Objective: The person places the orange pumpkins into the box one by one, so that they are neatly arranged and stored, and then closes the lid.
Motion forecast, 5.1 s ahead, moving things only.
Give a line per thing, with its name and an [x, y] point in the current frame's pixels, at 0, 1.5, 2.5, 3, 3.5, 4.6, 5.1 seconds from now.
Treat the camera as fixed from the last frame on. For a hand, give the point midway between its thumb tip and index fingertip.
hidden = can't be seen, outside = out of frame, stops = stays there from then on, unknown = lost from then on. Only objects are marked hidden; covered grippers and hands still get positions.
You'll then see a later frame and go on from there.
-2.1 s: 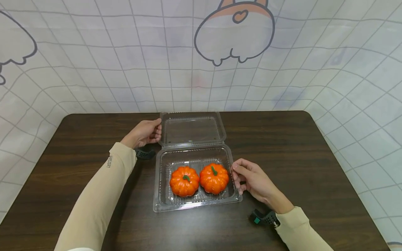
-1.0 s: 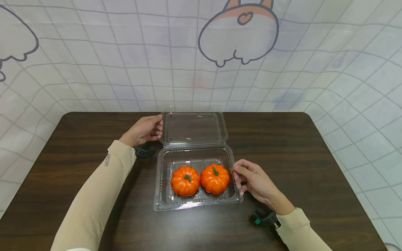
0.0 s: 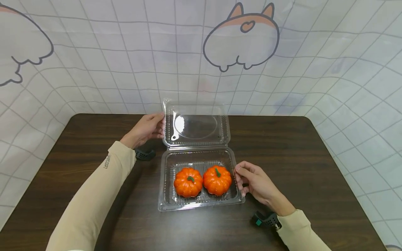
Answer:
left hand: [166, 119] [166, 117] [163, 121] [161, 123] [161, 126] [160, 132] [159, 137]

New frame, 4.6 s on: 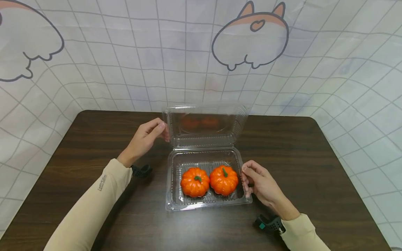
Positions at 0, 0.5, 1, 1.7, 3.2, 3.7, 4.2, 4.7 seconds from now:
clear plastic clamshell box: [206, 162] [206, 162] [206, 164] [207, 165] [207, 170] [209, 173] stops
left hand: [167, 129] [166, 135] [167, 140] [166, 145] [167, 159] [169, 165] [171, 169] [171, 172]

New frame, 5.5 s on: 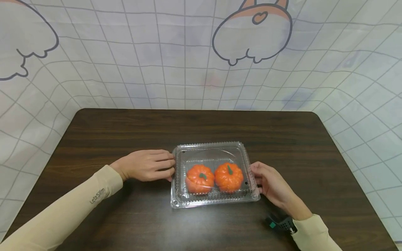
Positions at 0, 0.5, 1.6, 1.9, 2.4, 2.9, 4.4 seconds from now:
left hand: [174, 173] [174, 173] [167, 167] [164, 170] [169, 183] [176, 200] [171, 205]
right hand: [247, 167] [249, 178] [252, 192] [251, 192] [251, 191] [250, 191] [247, 199]

